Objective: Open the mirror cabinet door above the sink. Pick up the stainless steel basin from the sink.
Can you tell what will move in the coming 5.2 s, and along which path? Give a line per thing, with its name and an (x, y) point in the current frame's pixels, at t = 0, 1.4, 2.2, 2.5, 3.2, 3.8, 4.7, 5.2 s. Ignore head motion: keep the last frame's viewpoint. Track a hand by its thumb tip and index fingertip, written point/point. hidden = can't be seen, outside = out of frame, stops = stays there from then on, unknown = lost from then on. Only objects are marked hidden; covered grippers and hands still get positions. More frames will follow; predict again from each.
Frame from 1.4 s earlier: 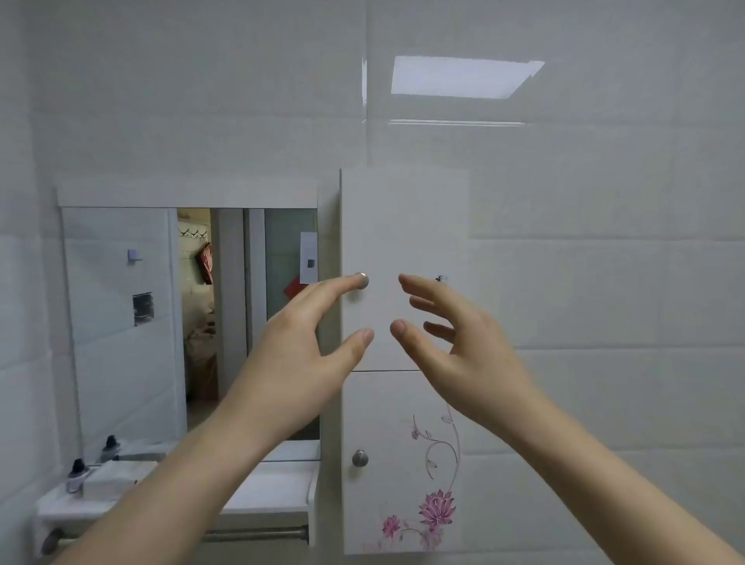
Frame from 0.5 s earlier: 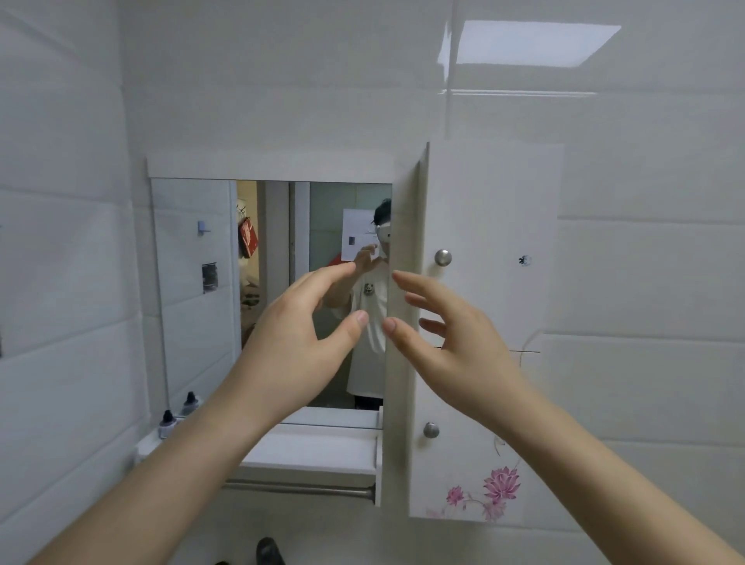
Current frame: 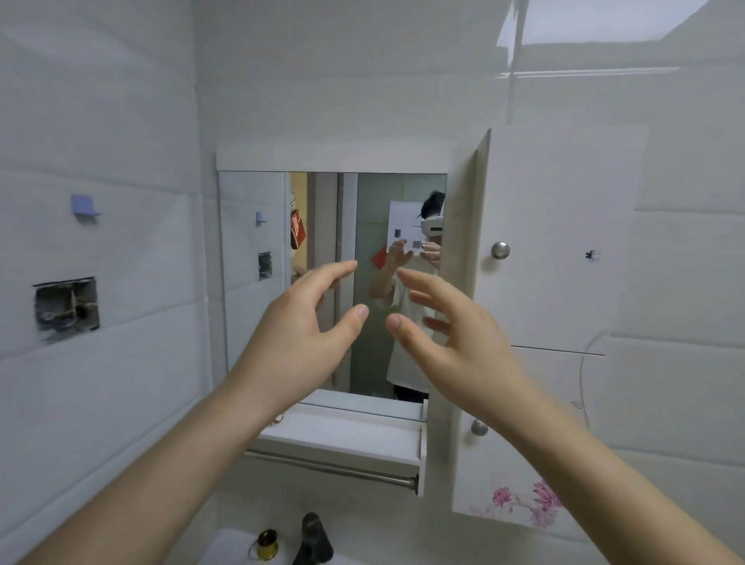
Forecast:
left hand: (364, 305)/(357, 255) (232, 331)/(241, 295) (260, 375)/(268, 348) (246, 395)/(255, 374) (250, 453)/(258, 434) (243, 515)/(250, 497) outside outside
right hand: (389, 316)/(397, 264) (248, 335)/(271, 297) (274, 380)/(287, 355) (260, 401)/(273, 379) (263, 461)/(278, 444) (266, 522)/(280, 507) outside outside

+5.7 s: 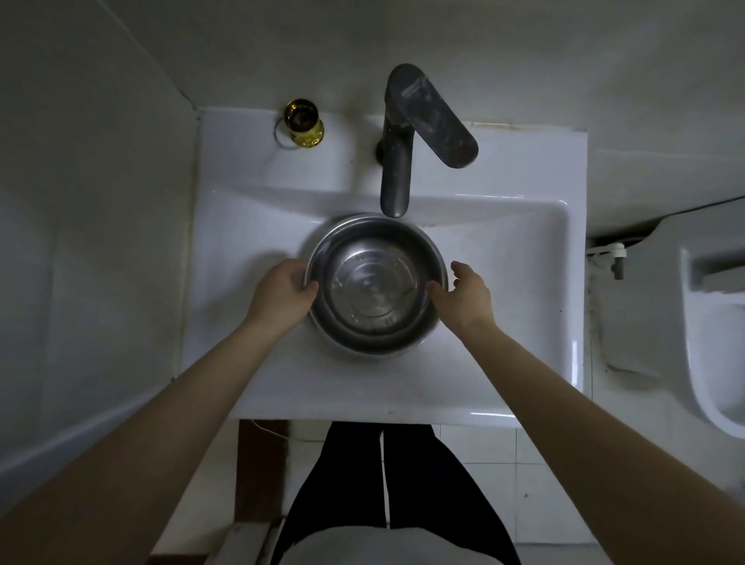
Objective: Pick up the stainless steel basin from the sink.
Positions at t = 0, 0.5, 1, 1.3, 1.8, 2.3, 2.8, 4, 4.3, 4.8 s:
stainless steel basin: (375, 284) (375, 284) (374, 284) (372, 284) (372, 291) (377, 320) (390, 349) (471, 391) (505, 411) (621, 449)
left hand: (313, 284)/(308, 269) (303, 285)/(301, 274) (304, 283)/(306, 282) (301, 288)/(305, 287) (300, 293)/(302, 298) (295, 311)/(297, 308) (296, 326)/(296, 325) (335, 311)/(339, 311) (348, 305)/(350, 305) (406, 281)/(407, 284)
right hand: (430, 282)/(453, 261) (443, 287)/(443, 278) (447, 288)/(439, 284) (445, 283)/(439, 279) (450, 283)/(443, 281) (460, 302)/(452, 298) (481, 316)/(471, 323) (587, 341)/(564, 339) (632, 346)/(606, 341) outside/(715, 372)

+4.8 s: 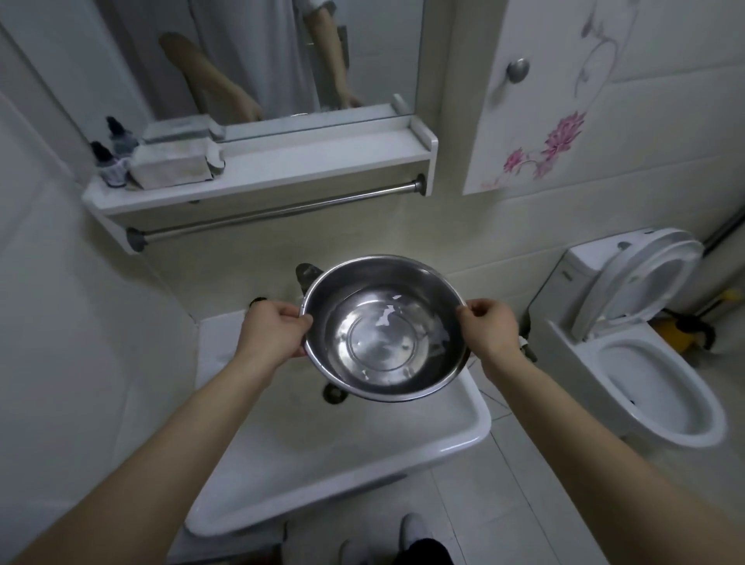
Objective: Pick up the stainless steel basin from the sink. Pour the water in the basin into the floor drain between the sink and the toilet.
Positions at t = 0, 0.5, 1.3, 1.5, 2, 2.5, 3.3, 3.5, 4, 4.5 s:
stainless steel basin: (385, 328) (425, 305) (549, 318) (575, 317) (596, 291) (589, 275) (599, 273) (595, 275) (583, 282) (568, 307)
left hand: (306, 317)/(306, 317) (343, 287)/(342, 289) (462, 302)/(464, 308) (487, 299)/(491, 304) (518, 266)/(513, 269) (517, 251)/(515, 253) (534, 272)/(535, 275) (534, 273)/(536, 275) (524, 283)/(528, 284) (525, 315)/(519, 316)
right hand: (464, 310)/(462, 321) (511, 286)/(504, 298) (637, 300)/(630, 311) (664, 297)/(663, 311) (689, 279)/(674, 292) (673, 262)/(659, 276) (658, 245)/(650, 256) (654, 250)/(644, 259) (637, 261)/(632, 266) (611, 284)/(602, 290)

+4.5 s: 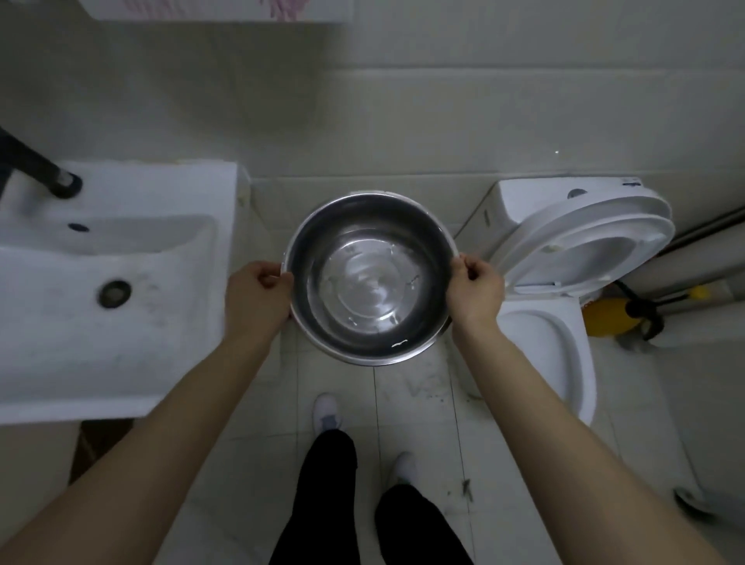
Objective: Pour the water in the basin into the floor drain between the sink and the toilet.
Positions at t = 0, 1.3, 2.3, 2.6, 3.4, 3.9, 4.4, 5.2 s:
stainless steel basin: (371, 277) (369, 316) (377, 319) (381, 322) (388, 321) stops
left hand: (290, 274)/(288, 272) (324, 314)/(324, 314) (344, 322)/(342, 322) (348, 325)/(348, 326) (354, 325)/(354, 328) (359, 325)/(358, 328) stops
right hand: (459, 258)/(447, 262) (416, 306)/(412, 309) (414, 306)/(409, 309) (417, 308)/(412, 310) (418, 303)/(415, 305) (421, 301)/(418, 305) (421, 300)/(418, 303) (419, 297)/(417, 299)

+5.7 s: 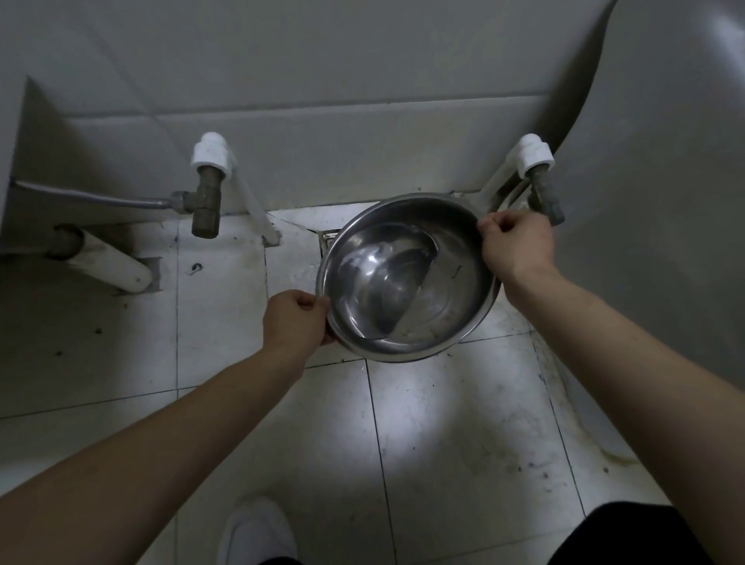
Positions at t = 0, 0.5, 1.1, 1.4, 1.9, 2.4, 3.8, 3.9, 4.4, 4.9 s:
left hand: (324, 297)/(325, 306) (322, 297)/(325, 307) (323, 297)/(328, 307) (325, 298)/(329, 308) (327, 298)/(332, 309) (329, 299)/(334, 309) (332, 302)/(335, 312) stops
right hand: (485, 215)/(477, 228) (475, 213)/(464, 223) (472, 210)/(463, 223) (473, 206)/(467, 223) (476, 204)/(469, 222) (478, 200)/(468, 214) (475, 195)/(467, 214) (475, 195)/(467, 214) (477, 193)/(470, 215) (477, 191)/(467, 207)

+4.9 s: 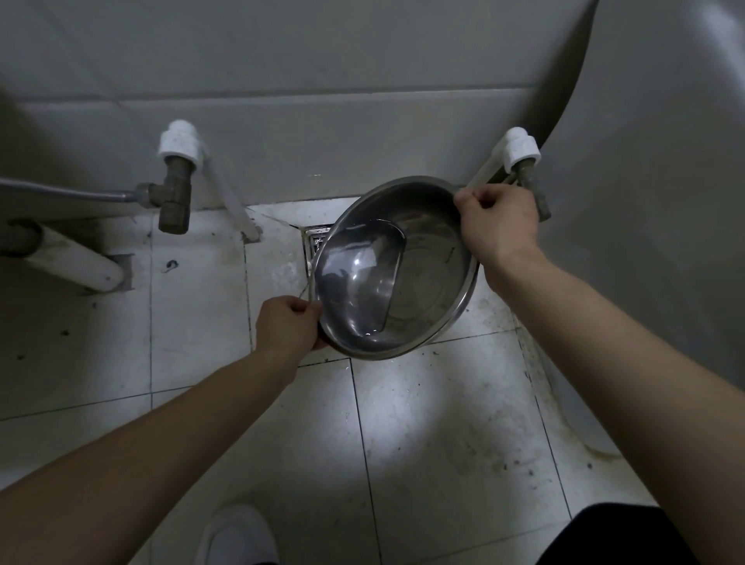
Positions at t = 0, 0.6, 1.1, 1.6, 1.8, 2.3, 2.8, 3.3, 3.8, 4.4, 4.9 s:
right hand: (463, 186)/(453, 202) (463, 185)/(452, 203) (460, 183)/(458, 206) (458, 180)/(455, 202) (456, 181)/(452, 202) (452, 177)/(446, 201) (453, 174)/(452, 204) (451, 173)/(446, 200) (452, 170)/(444, 196) stops

